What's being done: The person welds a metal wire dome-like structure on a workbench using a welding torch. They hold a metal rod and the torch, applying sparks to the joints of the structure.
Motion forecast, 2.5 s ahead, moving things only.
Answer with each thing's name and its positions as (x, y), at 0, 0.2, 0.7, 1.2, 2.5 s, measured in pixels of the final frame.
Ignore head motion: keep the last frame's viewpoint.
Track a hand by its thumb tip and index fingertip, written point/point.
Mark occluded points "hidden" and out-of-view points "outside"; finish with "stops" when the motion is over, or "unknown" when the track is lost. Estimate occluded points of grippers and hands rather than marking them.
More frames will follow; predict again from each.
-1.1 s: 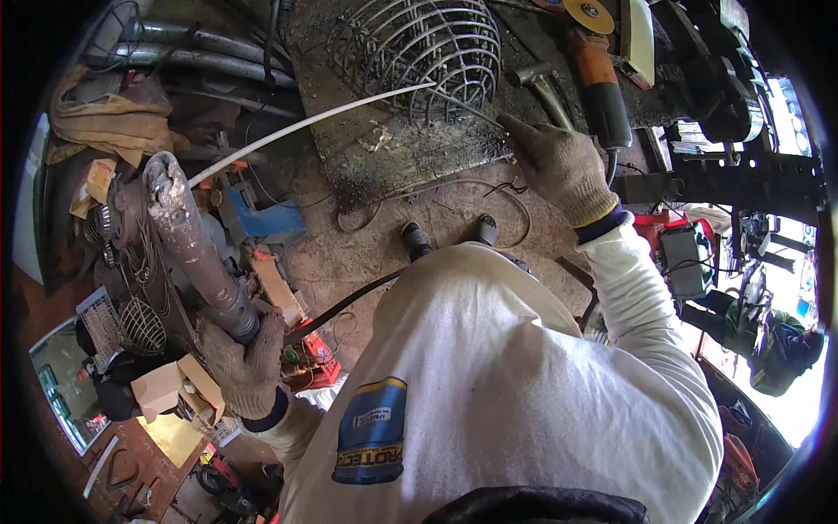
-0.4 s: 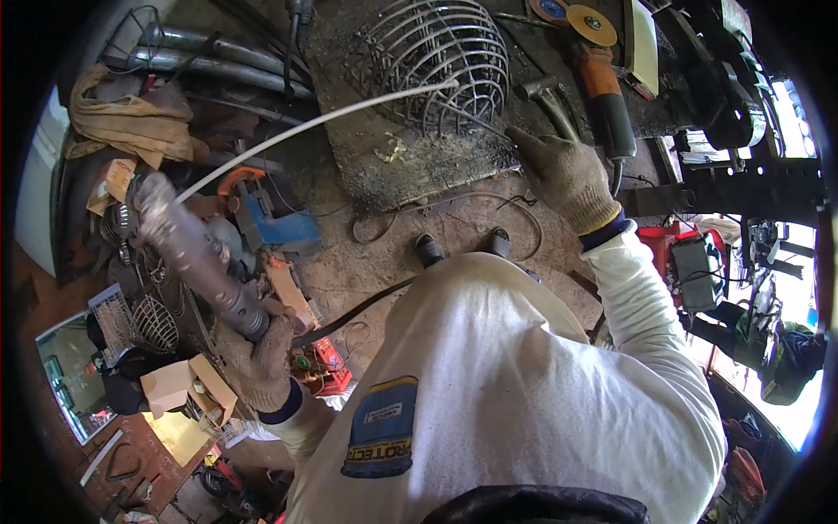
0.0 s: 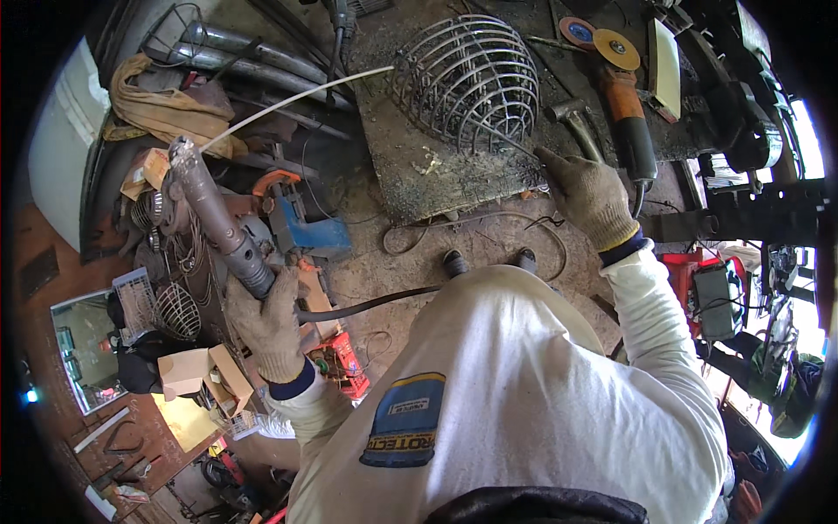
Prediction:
welding electrode holder with electrode: (220, 219) (230, 215) (269, 205) (219, 255) (267, 253)
left hand: (288, 269)/(266, 252) (290, 266)/(270, 258) (307, 269)/(284, 263) (281, 295)/(264, 274) (318, 306)/(302, 299)

